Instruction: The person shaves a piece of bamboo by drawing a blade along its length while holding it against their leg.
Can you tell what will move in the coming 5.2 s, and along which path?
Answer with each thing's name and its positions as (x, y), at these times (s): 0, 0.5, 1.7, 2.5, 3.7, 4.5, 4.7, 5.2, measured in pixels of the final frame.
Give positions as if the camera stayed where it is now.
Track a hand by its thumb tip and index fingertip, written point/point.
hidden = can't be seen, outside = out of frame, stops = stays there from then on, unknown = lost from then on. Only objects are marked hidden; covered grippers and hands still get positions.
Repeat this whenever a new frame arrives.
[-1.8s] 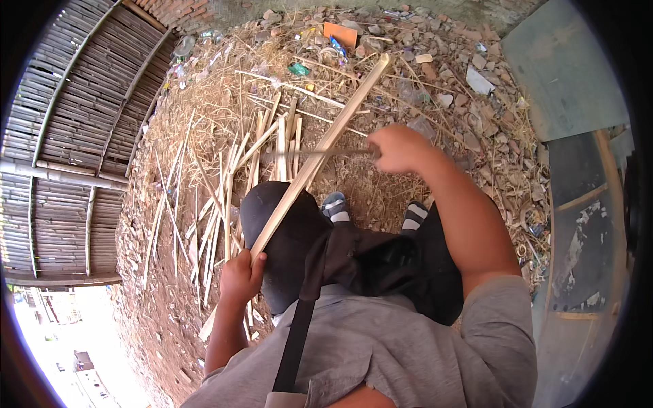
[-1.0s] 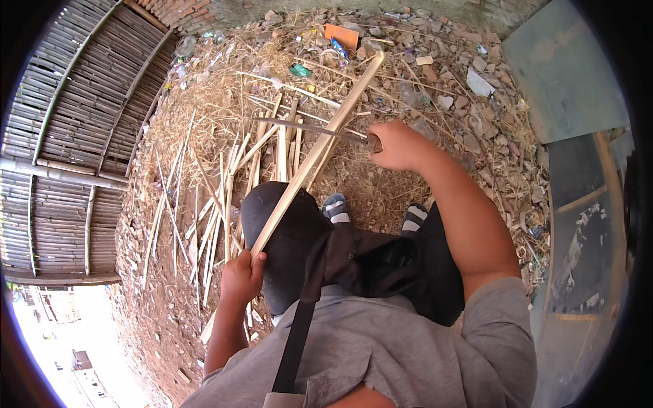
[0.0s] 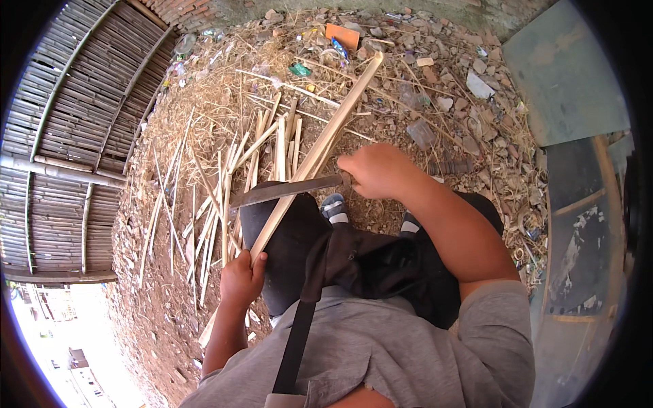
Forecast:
machete blade: (294, 189) (309, 162) (286, 182) (301, 149) (327, 111) (375, 82) (305, 157) (313, 159)
right hand: (359, 178)/(357, 169) (365, 172)/(358, 161) (355, 171)/(348, 162) (368, 159)/(361, 148) (381, 144)/(377, 135) (397, 127)/(396, 120) (375, 157)/(370, 147) (380, 158)/(376, 148)

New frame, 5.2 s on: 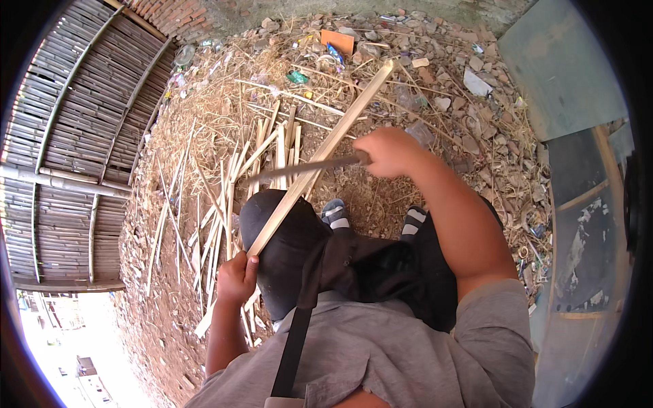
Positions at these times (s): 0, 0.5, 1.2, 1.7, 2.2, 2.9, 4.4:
machete blade: (308, 167) (331, 127) (325, 120) (295, 170) (292, 185) (317, 128) (298, 179)
wide bamboo strip: (311, 170) (311, 169) (299, 165) (309, 176) (308, 179) (304, 173) (307, 166)
left hand: (257, 257)/(244, 270) (254, 255)/(245, 269) (260, 270)/(248, 275) (258, 268)/(251, 272) (256, 264)/(253, 269) stops
right hand: (375, 163)/(370, 153) (383, 151)/(383, 142) (387, 144)/(380, 129) (362, 176)/(360, 165) (354, 181)/(348, 175) (369, 156)/(364, 146) (364, 163)/(357, 155)

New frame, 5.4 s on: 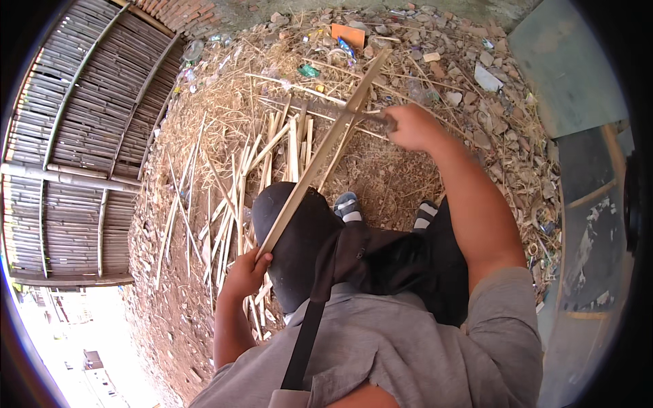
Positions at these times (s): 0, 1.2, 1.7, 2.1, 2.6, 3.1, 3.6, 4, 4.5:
machete blade: (337, 110) (421, 52) (403, 52) (398, 65) (395, 78) (388, 79) (334, 97) (293, 184) (321, 134)
wide bamboo strip: (316, 163) (154, 167) hidden hidden hidden hidden hidden hidden hidden
long bamboo strip: (294, 150) (294, 150) (294, 150) (294, 150) (287, 165) (260, 171) (225, 166) (295, 169) (300, 171)
left hand: (270, 255)/(267, 262) (160, 226)/(142, 221) (292, 264)/(286, 259) (302, 263)/(296, 260) (296, 260)/(292, 258) (269, 245)/(263, 242) (224, 237)/(229, 238) (265, 265)/(263, 273) (266, 262)/(260, 265)
right hand: (393, 134)/(393, 127) (427, 99)/(434, 99) (421, 105)/(429, 103) (414, 115)/(422, 112) (410, 121)/(416, 114) (408, 122)/(414, 107) (389, 134)/(392, 123) (364, 179)/(359, 169) (366, 154)/(363, 148)

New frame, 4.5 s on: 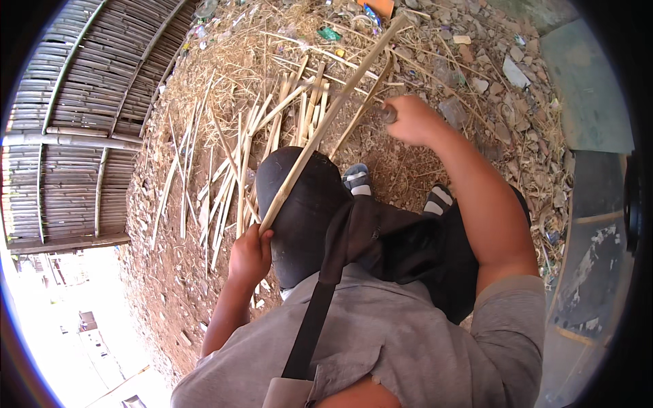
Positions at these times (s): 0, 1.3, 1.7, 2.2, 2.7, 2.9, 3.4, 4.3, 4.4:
machete blade: (342, 99) (349, 99) (350, 94) (318, 124) (313, 147) (360, 88) (330, 114) (351, 101) (361, 83)
long bamboo strip: (317, 138) (329, 143) (331, 140) (332, 139) (334, 144) (334, 140) (329, 127) (342, 135) (344, 134)
right hand: (389, 128)/(385, 121) (399, 131)/(396, 127) (401, 127)/(396, 118) (388, 144)/(381, 133) (393, 146)/(387, 134) (407, 122)/(403, 113) (403, 135)/(396, 122) (400, 133)/(394, 122) (403, 124)/(399, 114)

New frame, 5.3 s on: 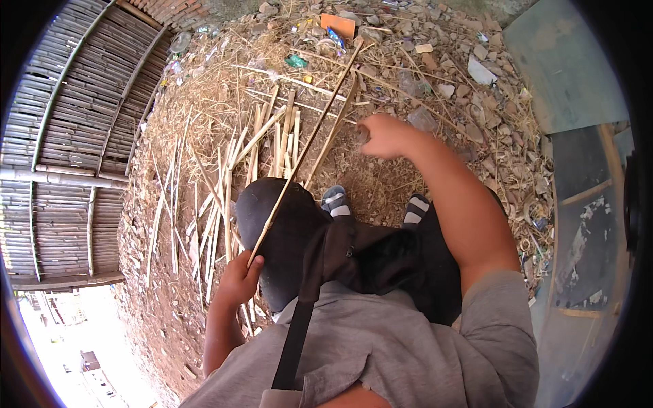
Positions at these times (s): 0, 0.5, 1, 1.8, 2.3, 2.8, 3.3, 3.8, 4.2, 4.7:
machete blade: (316, 122) (301, 152) (297, 166) (294, 163) (314, 144) (327, 103) (332, 81) (336, 86) (327, 110) (332, 84)
long bamboo strip: (301, 158) (306, 169) (309, 173) (313, 172) (314, 173) (313, 170) (312, 167) (310, 171) (309, 166) (305, 166)
right hand: (359, 155)/(359, 144) (364, 159)/(362, 151) (367, 165)/(364, 155) (366, 164)/(363, 152) (369, 159)/(370, 147) (368, 142)/(372, 131) (372, 137)/(378, 128) (373, 137)/(380, 126) (368, 146)/(370, 129) (377, 140)/(379, 130)

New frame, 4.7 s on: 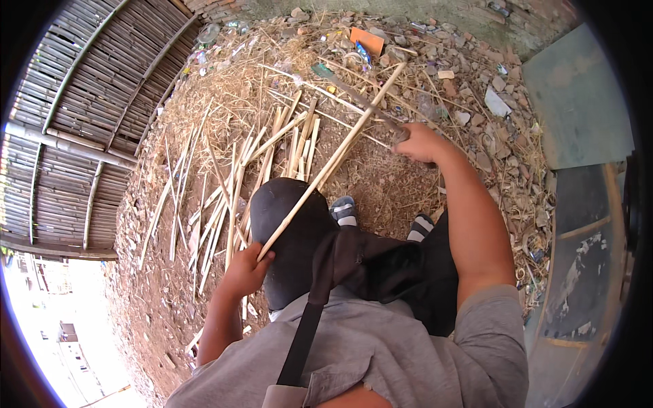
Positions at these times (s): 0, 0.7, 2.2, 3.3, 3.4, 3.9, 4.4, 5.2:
machete blade: (359, 98) (318, 147) (323, 161) (357, 113) (334, 146) (316, 158) (313, 160) (332, 135)
right hand: (395, 157)/(397, 148) (381, 165)/(378, 156) (381, 170)/(382, 161) (390, 158)/(395, 142) (382, 175)/(382, 153) (378, 181)/(378, 164) (373, 182)/(374, 164) (379, 166)/(384, 153)

